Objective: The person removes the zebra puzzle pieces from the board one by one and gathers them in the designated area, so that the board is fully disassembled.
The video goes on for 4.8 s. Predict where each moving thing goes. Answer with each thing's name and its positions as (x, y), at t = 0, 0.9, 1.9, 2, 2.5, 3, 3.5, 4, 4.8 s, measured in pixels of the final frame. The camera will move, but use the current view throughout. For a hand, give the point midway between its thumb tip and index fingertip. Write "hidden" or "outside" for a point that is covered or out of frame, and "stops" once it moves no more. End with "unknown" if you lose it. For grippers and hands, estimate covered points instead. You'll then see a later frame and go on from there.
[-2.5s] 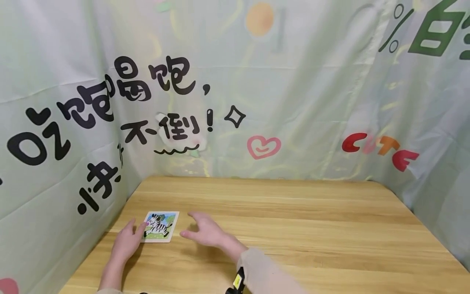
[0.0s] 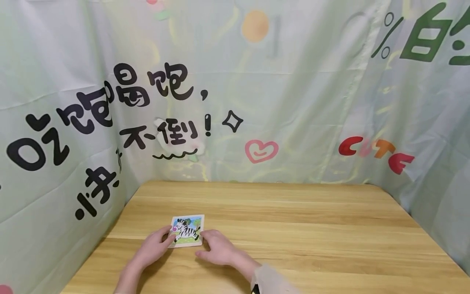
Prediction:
zebra puzzle board: (187, 231) (218, 231) (250, 240) (252, 241) (260, 247) stops
left hand: (176, 232) (209, 234) (240, 247) (242, 249) (250, 256) (251, 258) (259, 275) (260, 281) (258, 283)
right hand: (201, 244) (235, 245) (272, 255) (275, 257) unknown

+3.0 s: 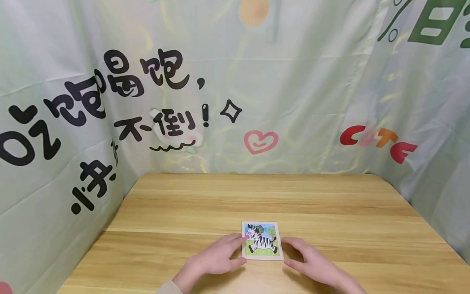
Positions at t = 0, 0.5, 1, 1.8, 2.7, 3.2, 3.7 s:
left hand: (251, 251) (259, 267) (260, 273) (258, 275) unknown
right hand: (286, 251) (274, 231) (256, 229) (252, 233) (252, 233) (253, 228) (256, 222)

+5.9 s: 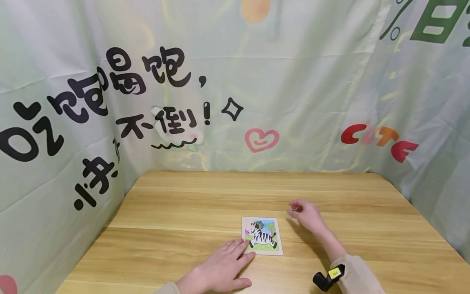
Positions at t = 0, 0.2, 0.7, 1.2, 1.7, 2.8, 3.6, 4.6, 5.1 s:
zebra mane and tree puzzle piece: (259, 225) (259, 225) (259, 225) (260, 225) (259, 224) (260, 222) (261, 221) (306, 214) (310, 215)
right hand: (293, 210) (283, 213) (259, 223) (257, 228) (257, 230) (260, 226) (263, 222) (311, 215) (317, 215)

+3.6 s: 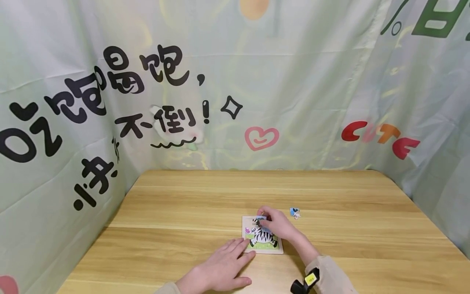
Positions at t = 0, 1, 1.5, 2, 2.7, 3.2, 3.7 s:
zebra mane and tree puzzle piece: (261, 220) (306, 212) (310, 213) stops
right hand: (263, 220) (312, 214) (318, 213) (317, 212) (317, 214) (299, 209) (279, 222)

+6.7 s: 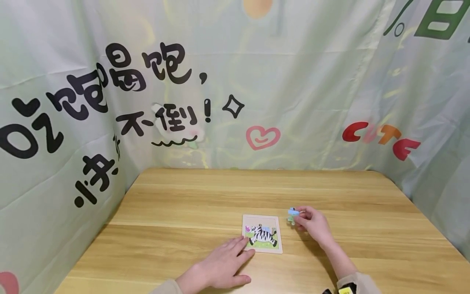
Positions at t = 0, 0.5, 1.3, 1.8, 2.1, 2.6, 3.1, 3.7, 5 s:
blue and green corner puzzle piece: (292, 216) (322, 214) (326, 214) stops
right hand: (300, 217) (330, 215) (335, 215) (334, 215) (333, 211) (304, 208) (274, 215) (258, 229) (259, 230)

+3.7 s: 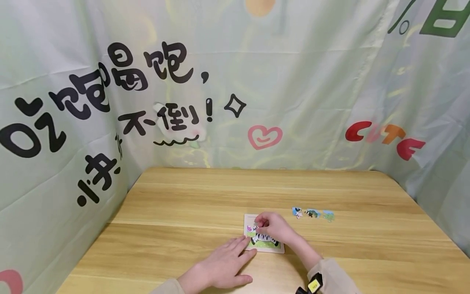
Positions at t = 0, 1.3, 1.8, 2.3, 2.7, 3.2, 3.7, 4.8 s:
pink zebra nose puzzle piece: (252, 231) (252, 231) (252, 230) (257, 223) (278, 222) (299, 225) stops
right hand: (259, 229) (260, 230) (260, 229) (265, 223) (284, 220) (306, 224) stops

